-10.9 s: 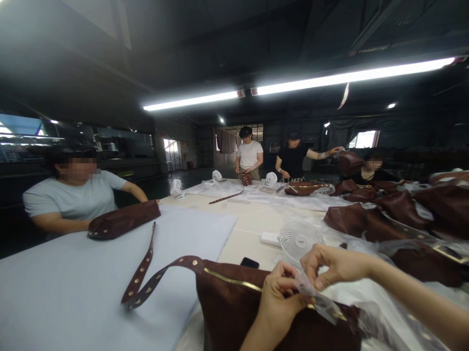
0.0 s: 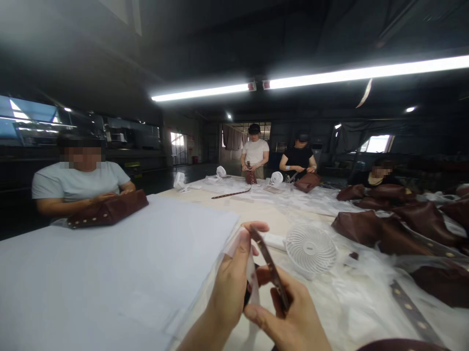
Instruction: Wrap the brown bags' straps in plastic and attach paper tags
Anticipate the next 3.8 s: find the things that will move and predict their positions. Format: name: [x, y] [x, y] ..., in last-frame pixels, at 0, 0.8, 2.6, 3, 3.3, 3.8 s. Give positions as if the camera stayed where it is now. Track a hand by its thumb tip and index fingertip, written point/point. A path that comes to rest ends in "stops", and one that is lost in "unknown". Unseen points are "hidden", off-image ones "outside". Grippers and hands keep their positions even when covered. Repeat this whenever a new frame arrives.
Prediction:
brown leather bag with studded strap: [273, 273] outside [308, 292] [289, 292] [281, 275] [284, 303]
long clear plastic sleeve: [248, 263] [270, 245] [265, 267] [241, 247] [237, 247] [233, 247]
left hand: [245, 228]/[259, 226] [250, 225]/[259, 217] [267, 233]/[270, 238] [243, 218]/[241, 216] [245, 220]/[239, 214] [242, 219]/[236, 213]
right hand: [248, 296]/[256, 278] [286, 259]/[281, 254] [312, 255]/[294, 250] [275, 267]/[266, 299] [274, 262]/[265, 293] [268, 275]/[265, 308]

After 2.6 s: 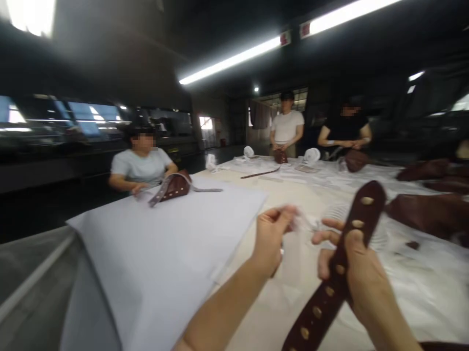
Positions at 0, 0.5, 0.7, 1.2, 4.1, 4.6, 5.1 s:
brown leather bag with studded strap: [344, 268] [321, 265] [313, 248] [314, 273] [297, 242] [275, 239] [262, 236]
long clear plastic sleeve: [295, 239] [270, 218] [266, 218] [261, 218] [299, 233] [270, 211] [255, 199]
left hand: [298, 207]/[302, 213] [272, 191]/[270, 190] [275, 193]/[268, 187] [271, 192]/[265, 187] [319, 281]/[325, 267] unknown
right hand: [355, 233]/[331, 226] [306, 240]/[294, 266] [305, 235]/[294, 261] [298, 246]/[293, 273] unknown

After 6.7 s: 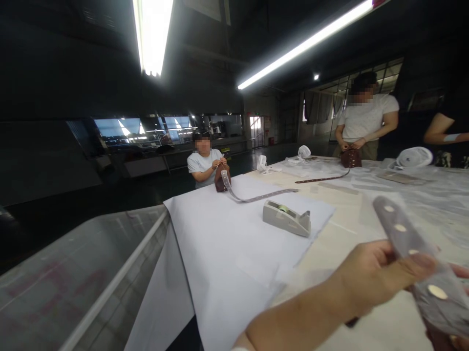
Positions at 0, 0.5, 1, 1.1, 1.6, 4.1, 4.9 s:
brown leather bag with studded strap: [443, 327] outside hidden hidden hidden outside outside
long clear plastic sleeve: [410, 249] [432, 234] outside [455, 235] outside [457, 349] [345, 293]
left hand: [431, 258]/[455, 257] [439, 253]/outside outside outside outside [327, 331]/[336, 336] [320, 279]/[331, 278]

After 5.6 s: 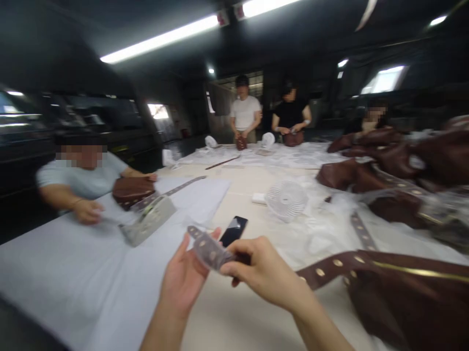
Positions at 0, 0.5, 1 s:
brown leather bag with studded strap: [414, 307] outside outside
long clear plastic sleeve: [209, 249] [203, 231] [198, 215]
right hand: [223, 271]/[224, 275] [214, 276]/[214, 243] [210, 255]/[208, 264]

